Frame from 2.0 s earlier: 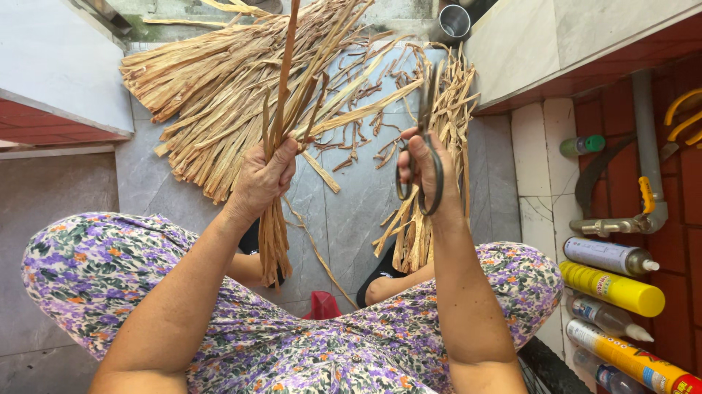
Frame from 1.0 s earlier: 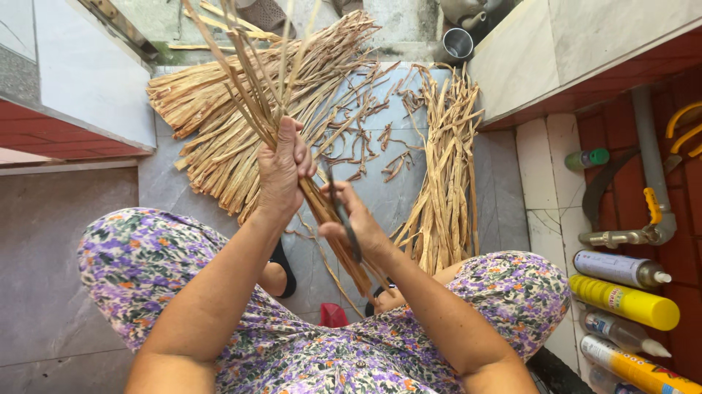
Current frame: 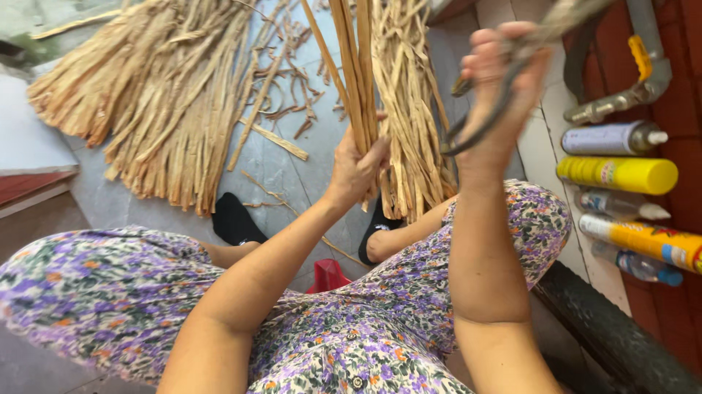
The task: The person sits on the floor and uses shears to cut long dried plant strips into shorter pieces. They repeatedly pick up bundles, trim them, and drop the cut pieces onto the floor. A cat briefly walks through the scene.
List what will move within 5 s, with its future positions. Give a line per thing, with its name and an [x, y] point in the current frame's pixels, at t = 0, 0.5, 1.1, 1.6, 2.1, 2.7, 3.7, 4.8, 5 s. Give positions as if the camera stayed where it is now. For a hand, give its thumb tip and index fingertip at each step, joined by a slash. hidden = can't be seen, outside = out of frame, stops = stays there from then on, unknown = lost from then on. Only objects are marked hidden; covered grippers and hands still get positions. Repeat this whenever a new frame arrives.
large metal shears: [524, 53] [638, 80] [598, 69] [556, 60] [525, 53] [497, 54] [478, 63] [459, 63] [457, 63]
bundle of dried plant strips: [362, 109] [407, 128] hidden hidden hidden hidden hidden hidden hidden
bundle of dried plant strips: hidden hidden hidden hidden hidden hidden [244, 122] [255, 113] [256, 109]
left hand: [385, 141]/[382, 121] [426, 173]/[411, 168] [425, 266]/[434, 225] [332, 239]/[337, 207] [209, 283]/[241, 253] [261, 153]/[245, 132] [241, 157]/[227, 146] [262, 136]/[223, 123] [264, 140]/[235, 113]
right hand: [487, 42]/[504, 35] [625, 74]/[608, 61] [596, 55]/[579, 41] [548, 46]/[533, 39] [515, 42]/[504, 33] [483, 45]/[476, 37] [459, 59]/[455, 49] [438, 62]/[438, 53] [435, 63]/[435, 53]

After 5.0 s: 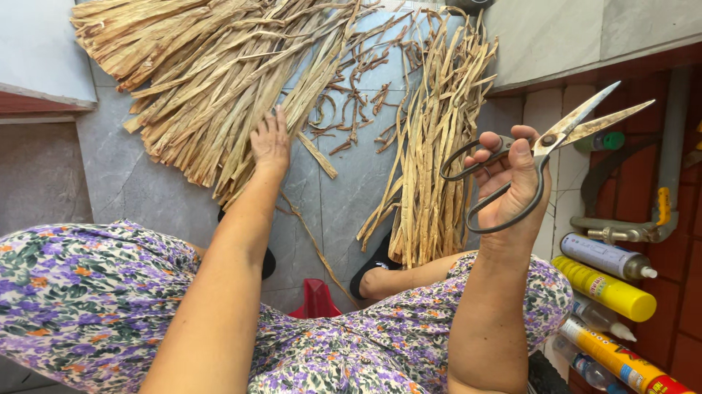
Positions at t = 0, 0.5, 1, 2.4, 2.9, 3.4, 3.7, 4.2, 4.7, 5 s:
large metal shears: [541, 149] [553, 160] [572, 173] [498, 157] [451, 145] [502, 150] [501, 150] [456, 154] [441, 149] [436, 150]
bundle of dried plant strips: [296, 107] [288, 118] [276, 105] [261, 84] [263, 102] [259, 125] [259, 128] [244, 127] [238, 137] [234, 134]
left hand: [292, 138]/[275, 104] [279, 149]/[278, 142] [293, 129]/[292, 109] [268, 123]/[246, 110] [257, 125]/[245, 119] [248, 143]/[239, 130] [243, 146]/[232, 125] [243, 144]/[225, 123] [242, 149]/[228, 125] [235, 146]/[222, 126]
right hand: [524, 143]/[519, 132] [539, 153]/[532, 140] [560, 163]/[550, 149] [467, 162]/[474, 144] [426, 160]/[436, 141] [474, 151]/[482, 136] [475, 152]/[482, 141] [434, 168]/[440, 153] [421, 160]/[425, 151] [416, 159]/[420, 149]

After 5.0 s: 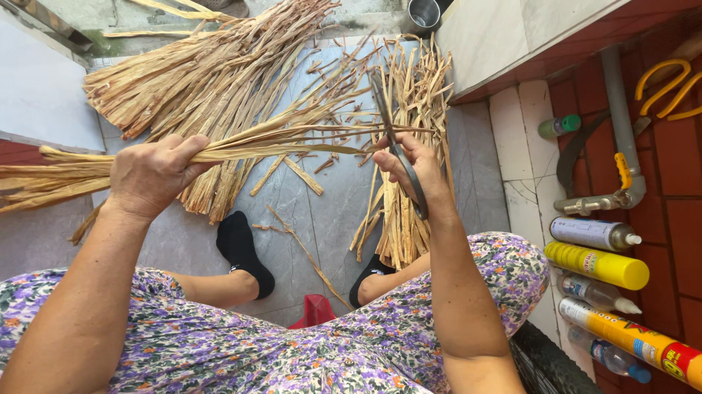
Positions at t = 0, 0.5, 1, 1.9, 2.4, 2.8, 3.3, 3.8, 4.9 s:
large metal shears: [394, 143] [391, 148] [388, 147] [409, 132] [398, 132] [398, 134] [384, 137] [369, 140] [572, 124]
bundle of dried plant strips: [214, 152] [219, 160] [223, 164] [218, 127] [215, 136] [203, 120] [210, 116] [200, 129] [213, 109]
left hand: [216, 162]/[203, 146] [221, 167]/[217, 151] [223, 170]/[219, 155] [198, 154]/[195, 142] [201, 159]/[199, 148] [191, 146]/[187, 146] [191, 151]/[195, 151] [183, 153]/[198, 165] [239, 110]/[234, 96]
right hand: [376, 153]/[381, 145] [368, 157]/[378, 145] [364, 158]/[378, 151] [390, 135]/[390, 140] [381, 140]/[385, 141] [383, 139]/[382, 141] [369, 144]/[368, 149] [361, 144]/[353, 147] [587, 141]/[543, 127]

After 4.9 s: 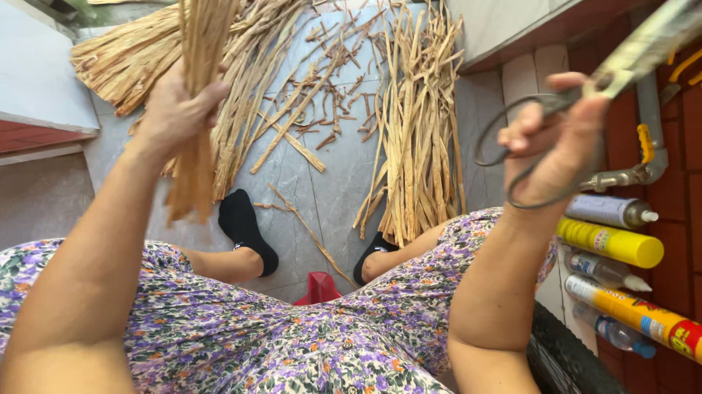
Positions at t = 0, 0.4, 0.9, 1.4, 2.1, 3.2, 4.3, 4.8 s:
large metal shears: [587, 93] [677, 141] [690, 150] [651, 139] [566, 104] [517, 80] [577, 109] [453, 121]
bundle of dried plant strips: [200, 82] [415, 103] [411, 127] [431, 123] hidden hidden hidden hidden
bundle of dried plant strips: hidden hidden hidden hidden [250, 108] [265, 120] [201, 112] [232, 122]
left hand: [227, 83]/[222, 68] [435, 71]/[421, 47] [431, 184]/[399, 143] [437, 200]/[415, 156] [268, 125]/[242, 102] [267, 137]/[257, 125] [220, 127]/[214, 107] [252, 133]/[245, 114]
right hand: [603, 111]/[554, 97] [698, 168]/[637, 143] outside/[646, 153] [681, 171]/[611, 148] [579, 125]/[539, 117] [522, 89]/[492, 93] [598, 107]/[561, 95] [447, 118]/[433, 113]

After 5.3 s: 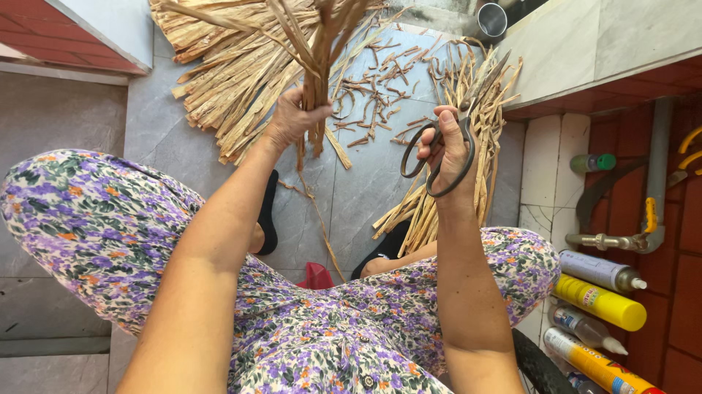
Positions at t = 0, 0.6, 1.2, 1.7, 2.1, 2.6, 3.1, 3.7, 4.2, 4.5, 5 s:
large metal shears: [461, 118] [466, 116] [434, 120] [386, 124] [418, 130] [405, 124] [396, 127] [411, 129] [406, 130] [457, 115] [454, 113]
bundle of dried plant strips: [316, 77] [312, 80] [297, 30] [288, 59] [290, 56] [299, 74] [299, 82] [295, 70] [299, 74] [296, 63] [302, 58]
left hand: [332, 105]/[328, 96] [334, 97]/[333, 85] [324, 43]/[303, 29] [295, 70]/[273, 66] [291, 60]/[283, 73] [298, 73]/[295, 93] [304, 80]/[299, 99] [307, 83]/[289, 71] [310, 88]/[294, 74] [299, 71]/[278, 69] [293, 65]/[284, 62]
right hand: [449, 114]/[439, 112] [453, 110]/[444, 110] [409, 125]/[416, 114] [367, 133]/[372, 121] [396, 139]/[407, 127] [385, 138]/[409, 115] [376, 144]/[395, 125] [392, 141]/[398, 131] [386, 139]/[396, 131] [433, 119]/[436, 114] [431, 118]/[441, 107]

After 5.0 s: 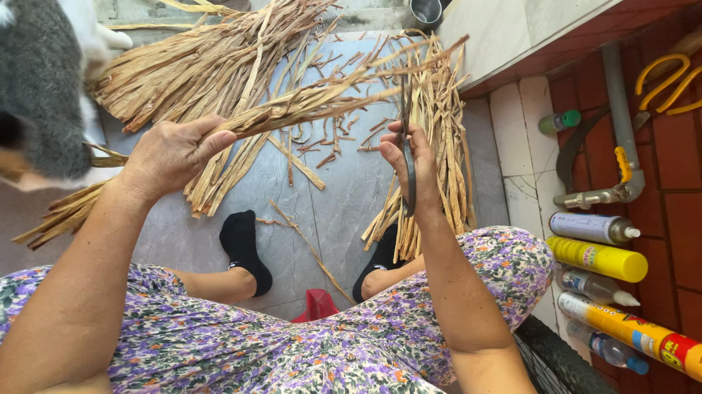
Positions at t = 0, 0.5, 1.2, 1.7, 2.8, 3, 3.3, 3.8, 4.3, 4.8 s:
large metal shears: [405, 134] [410, 133] [424, 126] [411, 127] [361, 160] [357, 158] [361, 156] [373, 154] [369, 152] [358, 158]
bundle of dried plant strips: [241, 124] [240, 130] [227, 112] [226, 128] [232, 117] [234, 122] [235, 120] [241, 133] [239, 130] [234, 121]
left hand: [233, 136]/[227, 131] [232, 143]/[221, 142] [210, 125]/[205, 135] [226, 151]/[224, 140] [231, 134]/[225, 121] [238, 137]/[233, 122] [236, 137]/[233, 121] [244, 149]/[245, 129] [240, 145]/[241, 125] [233, 136]/[230, 116]
right hand: [383, 146]/[392, 129] [384, 142]/[400, 135] [407, 129]/[405, 127] [390, 136]/[395, 133] [339, 174]/[349, 161] [338, 171]/[346, 163] [341, 166]/[349, 163] [346, 159]/[359, 143] [347, 159]/[356, 156] [343, 165]/[345, 165]

